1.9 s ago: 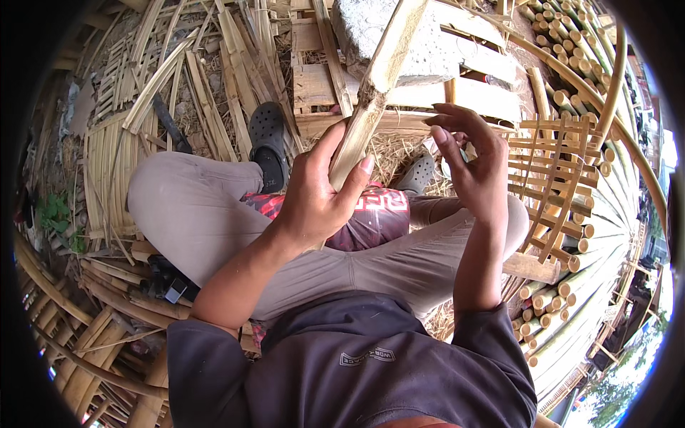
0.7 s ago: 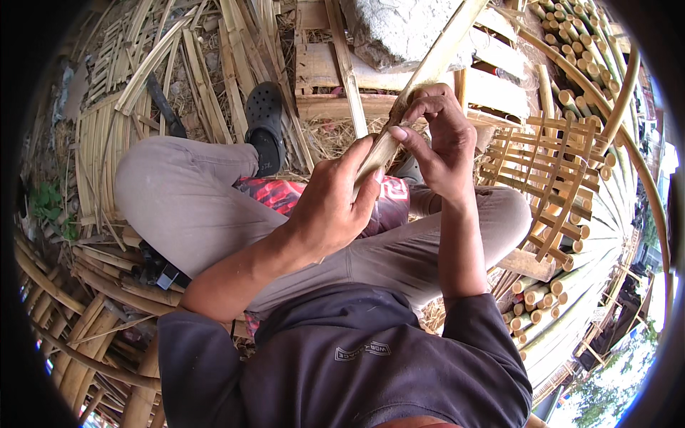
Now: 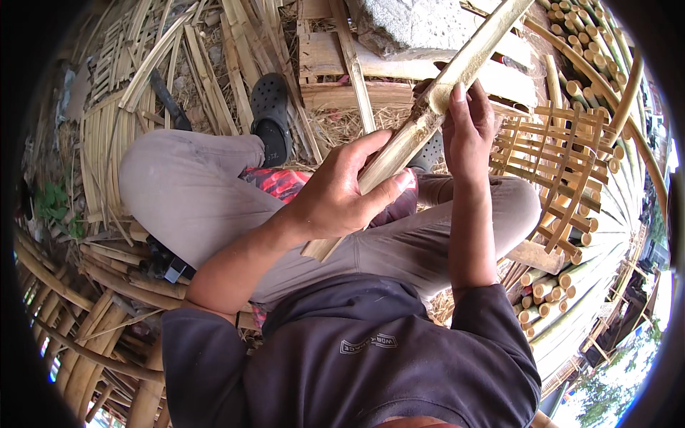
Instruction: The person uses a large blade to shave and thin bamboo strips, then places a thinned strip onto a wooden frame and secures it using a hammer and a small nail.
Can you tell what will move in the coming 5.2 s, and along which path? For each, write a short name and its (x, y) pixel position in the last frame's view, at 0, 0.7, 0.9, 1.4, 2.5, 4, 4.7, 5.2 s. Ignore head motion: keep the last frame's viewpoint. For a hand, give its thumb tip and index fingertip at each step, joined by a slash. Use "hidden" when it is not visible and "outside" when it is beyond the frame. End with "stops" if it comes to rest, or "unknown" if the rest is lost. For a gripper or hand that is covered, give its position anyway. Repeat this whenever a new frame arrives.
split bamboo strip: (449, 86) (438, 80) (443, 84) (439, 84) (426, 85) (409, 81) (421, 89) (412, 84)
left hand: (408, 177)/(409, 155) (397, 170)/(388, 138) (396, 173)/(386, 138) (391, 174)/(379, 136) (392, 170)/(375, 131) (384, 159)/(371, 126) (388, 168)/(372, 131) (383, 162)/(368, 130)
right hand: (453, 86)/(449, 63) (445, 93)/(459, 80) (440, 95)/(455, 83) (434, 98)/(445, 93) (438, 94)/(447, 92) (425, 101)/(420, 109) (430, 90)/(423, 102) (454, 87)/(446, 99)

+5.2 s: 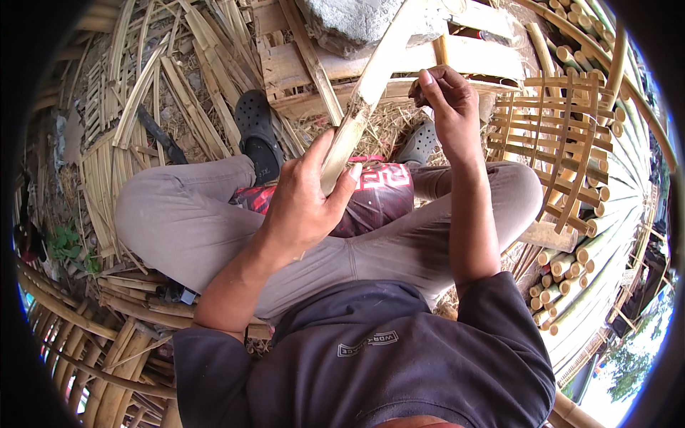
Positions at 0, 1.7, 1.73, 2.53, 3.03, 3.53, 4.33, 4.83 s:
split bamboo strip: (372, 80) (148, 139) (148, 140) (145, 128) (51, 134) outside (360, 11) (381, 45)
machete with black handle: (158, 134) (158, 134) (158, 134) (165, 116) (180, 27) hidden (257, 34) outside
left hand: (354, 169)/(336, 138) (142, 155)/(160, 142) (140, 156)/(160, 142) (148, 145)/(162, 136) (74, 171)/(85, 132) (192, 50)/(184, 51) (331, 120)/(313, 100) (343, 151)/(331, 139)
right hand: (422, 74)/(416, 88) (192, 164)/(205, 157) (190, 165)/(204, 159) (174, 132)/(176, 134) (185, 54)/(187, 54) outside (396, 87)/(405, 60) (436, 66)/(448, 49)

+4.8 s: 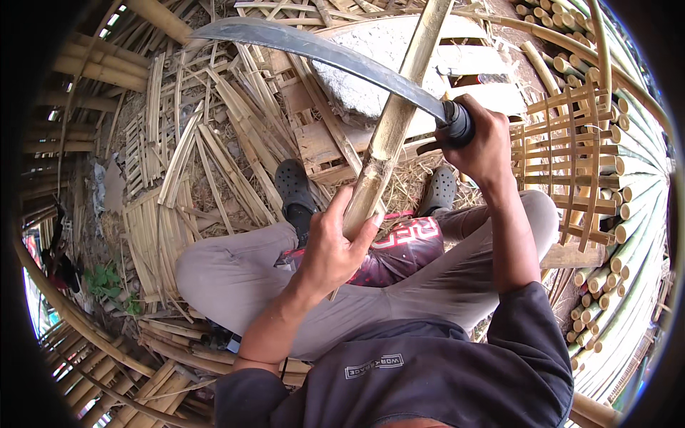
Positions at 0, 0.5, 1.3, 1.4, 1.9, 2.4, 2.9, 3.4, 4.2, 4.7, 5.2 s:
split bamboo strip: (394, 123) (402, 130) (414, 138) (412, 134) (512, 205) (537, 222) (499, 179) (503, 171) (484, 183) (489, 175) (490, 181)
machete with black handle: (342, 59) (378, 48) (448, 40) (439, 42) (573, 121) (599, 140) (632, 171) (438, 139) (456, 130) (628, 164) (428, 168)
left hand: (375, 218)/(365, 208) (378, 225)/(362, 206) (375, 239)/(358, 216) (374, 239)/(358, 216) (431, 284)/(434, 247) (463, 297)/(466, 254) (434, 270)/(426, 240) (412, 245)/(414, 221) (400, 249)/(397, 229) (406, 245)/(403, 227) (415, 252)/(410, 234)
right hand: (441, 131)/(449, 115) (452, 126)/(461, 115) (485, 105)/(493, 97) (482, 113)/(491, 101) (572, 199)/(583, 193) (593, 207)/(601, 204) (607, 223)/(612, 223) (519, 220)/(529, 199) (545, 197)/(558, 186) (608, 229)/(614, 226) (502, 234)/(515, 213)

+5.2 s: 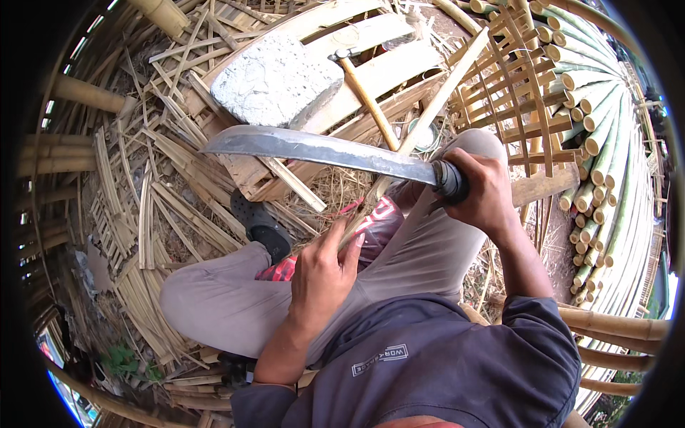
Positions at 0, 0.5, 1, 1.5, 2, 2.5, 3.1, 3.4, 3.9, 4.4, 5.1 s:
split bamboo strip: (410, 142) (401, 148) (417, 161) (429, 177) (441, 189) (378, 143) (375, 149) (374, 153) (434, 189) (420, 156) (412, 174)
machete with black handle: (342, 153) (345, 135) (391, 99) (443, 74) (507, 56) (530, 52) (318, 185) (317, 184) (491, 66) (347, 161) (392, 116)
left hand: (357, 237)/(348, 221) (339, 246)/(333, 227) (342, 250)/(340, 229) (353, 256)/(348, 238) (359, 263)/(354, 245) (357, 246)/(341, 247) (348, 246)/(331, 238) (344, 247)/(329, 234) (372, 266)/(362, 251) (371, 254)/(357, 239) (357, 259)/(345, 241)
right hand: (445, 189)/(448, 163) (445, 177)/(445, 154) (478, 151)/(485, 140) (510, 144)/(517, 135) (548, 127)/(557, 122) (549, 134)/(555, 129) (414, 203)/(415, 182) (423, 195)/(422, 173) (534, 139)/(540, 138) (451, 199)/(450, 178) (476, 173)/(484, 161)

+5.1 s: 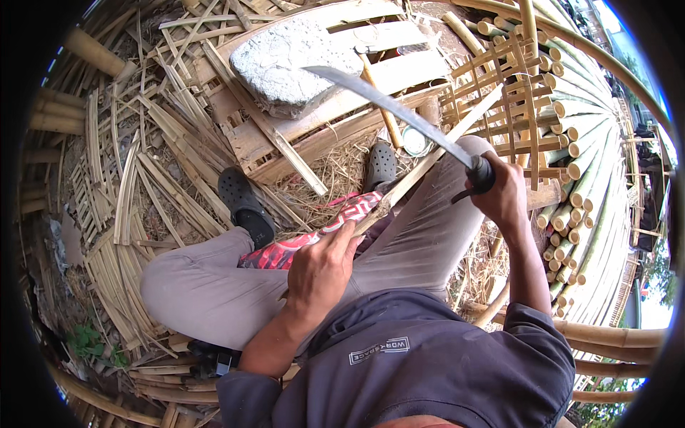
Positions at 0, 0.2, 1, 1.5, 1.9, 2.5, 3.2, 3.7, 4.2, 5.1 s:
split bamboo strip: (421, 167) (421, 164) (416, 170) (405, 152) (401, 156) (429, 176) (396, 148) (409, 159) (423, 164) (415, 165)
machete with black handle: (405, 113) (390, 120) (498, 60) (524, 84) (366, 120) (454, 89) (551, 97) (473, 68) (468, 69) (553, 84)
left hand: (359, 243)/(348, 225) (358, 240)/(348, 219) (346, 245)/(338, 225) (344, 226)/(336, 207) (345, 230)/(336, 210) (355, 246)/(348, 227) (343, 235)/(338, 226) (353, 239)/(346, 227) (359, 239)/(346, 220) (371, 245)/(360, 239)
right hand: (475, 175)/(483, 165) (471, 173)/(480, 163) (525, 125)/(535, 125) (530, 147)/(538, 143) (461, 169)/(464, 149) (506, 164)/(513, 151) (553, 163)/(557, 157) (512, 141)/(521, 137) (517, 134)/(524, 125) (557, 142)/(561, 136)

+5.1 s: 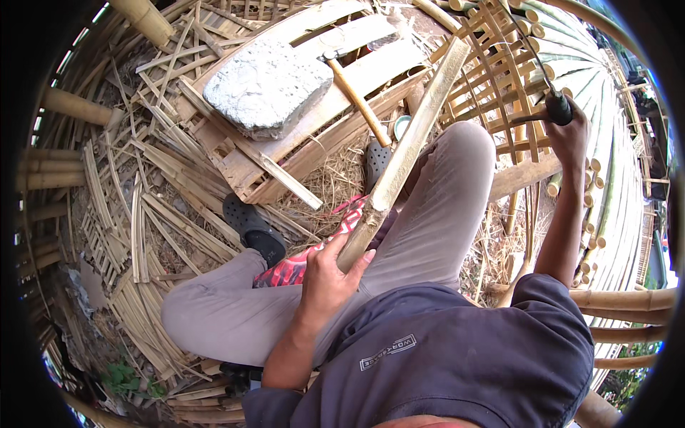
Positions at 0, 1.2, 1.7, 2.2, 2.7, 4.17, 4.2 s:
split bamboo strip: (401, 163) (401, 170) (409, 168) (402, 168) (408, 171) (360, 153) (360, 154)
machete with black handle: (530, 48) (419, 55) (549, 50) (412, 59) (410, 68) (364, 60) (354, 65)
left hand: (370, 250)/(359, 246) (370, 268)/(352, 260) (370, 266)/(353, 258) (365, 261)/(345, 257) (363, 265)/(344, 256) (357, 251)/(346, 250) (356, 251)/(346, 250)
right hand: (547, 109)/(550, 102) (498, 106)/(505, 94) (560, 112)/(566, 107) (490, 118)/(494, 101) (489, 115)/(494, 104) (413, 137)/(429, 126) (408, 141)/(422, 130)

